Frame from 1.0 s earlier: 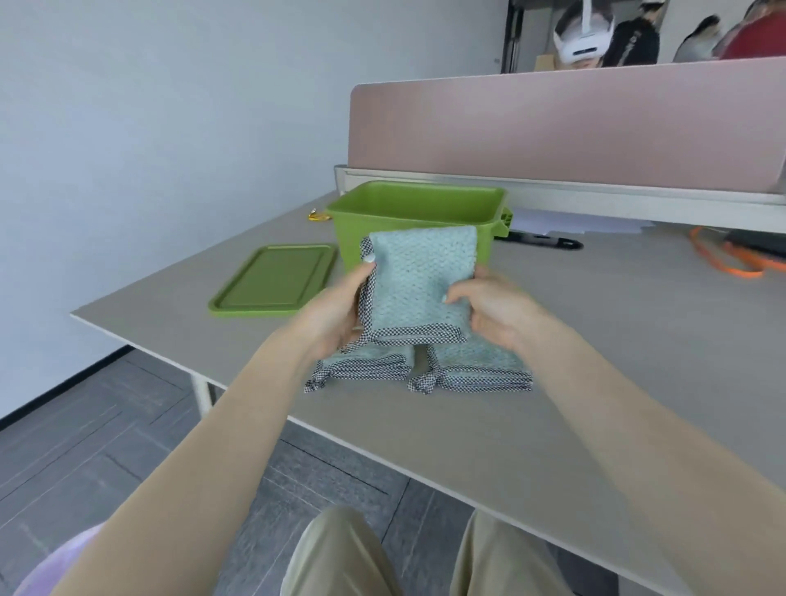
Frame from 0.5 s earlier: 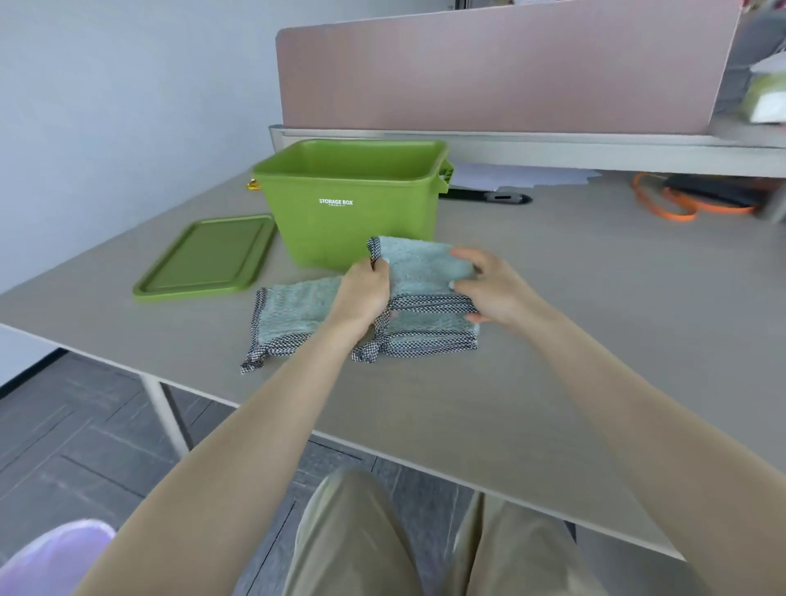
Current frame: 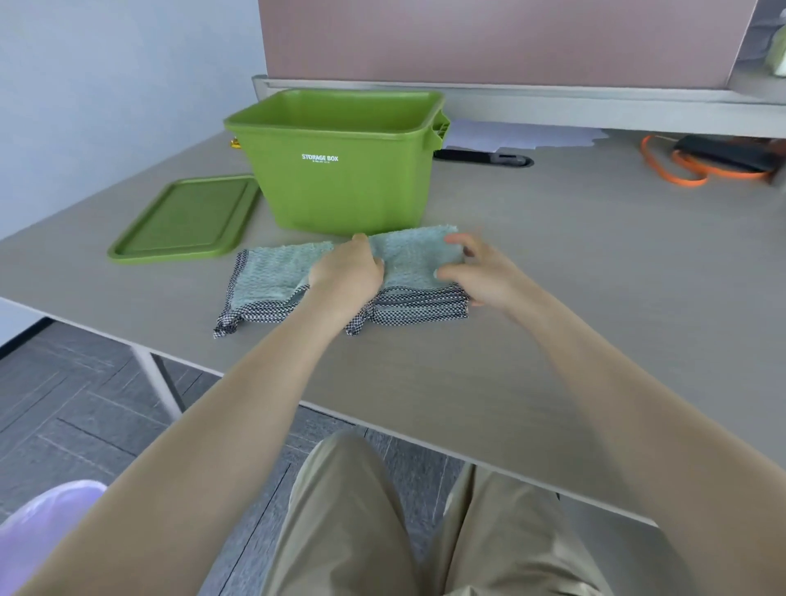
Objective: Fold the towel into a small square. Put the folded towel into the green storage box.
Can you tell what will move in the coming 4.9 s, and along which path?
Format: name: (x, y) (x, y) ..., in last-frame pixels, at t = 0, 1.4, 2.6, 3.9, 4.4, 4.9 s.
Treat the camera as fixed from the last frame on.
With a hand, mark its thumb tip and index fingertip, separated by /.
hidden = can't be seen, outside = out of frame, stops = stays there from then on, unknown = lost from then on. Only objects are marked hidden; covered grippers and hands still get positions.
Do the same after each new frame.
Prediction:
folded teal towel with checkered trim: (415, 261) (361, 164) (338, 168) (335, 172) (335, 172) hidden
folded teal towel with checkered trim: (411, 310) (374, 236) (332, 213) hidden hidden hidden
folded teal towel with checkered trim: (273, 283) (273, 283) (273, 283) (290, 288) (288, 262) (278, 14)
left hand: (374, 251)/(360, 250) (331, 156)/(358, 176) (314, 174)/(314, 193) (272, 266)/(249, 259) (273, 239)/(283, 246) outside/(280, 6)
right hand: (436, 268)/(440, 238) (389, 163)/(410, 113) (358, 181)/(361, 196) (322, 281)/(341, 265) (307, 248)/(313, 238) (316, 2)/outside

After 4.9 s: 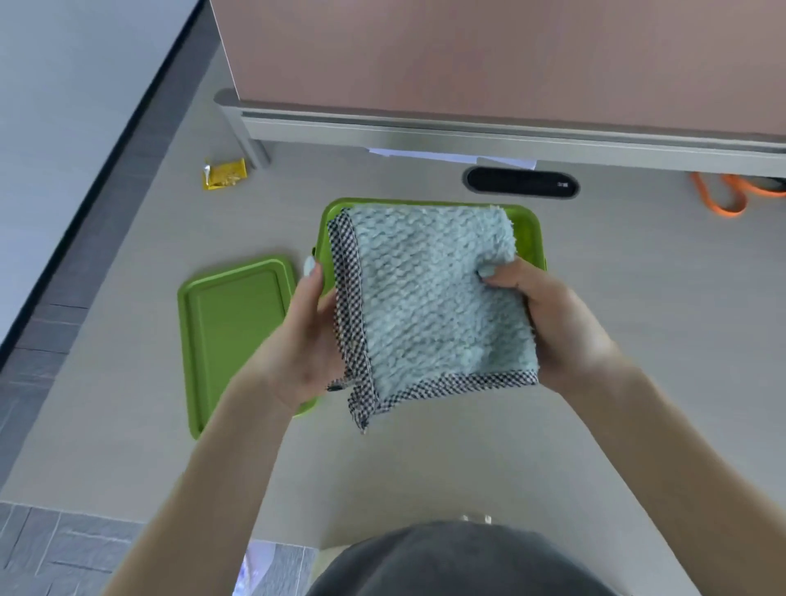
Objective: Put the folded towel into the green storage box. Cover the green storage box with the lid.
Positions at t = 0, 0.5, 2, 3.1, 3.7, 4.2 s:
folded teal towel with checkered trim: (430, 307) (413, 293) (416, 301) (416, 301) hidden hidden
green plastic lid: (242, 340) (242, 340) (255, 343) (262, 328) (386, 262) (445, 291)
green storage box: (430, 264) (430, 264) (424, 276) (441, 293) (451, 317) (451, 317)
left hand: (334, 256)/(409, 261) (385, 270)/(368, 257) (225, 364)/(183, 356) (199, 336)/(193, 324) (312, 171)/(315, 170) (432, 206)/(419, 217)
right hand: (470, 276)/(446, 260) (429, 284)/(433, 268) (395, 372)/(359, 334) (415, 362)/(378, 352) (547, 242)/(490, 240) (571, 291)/(557, 297)

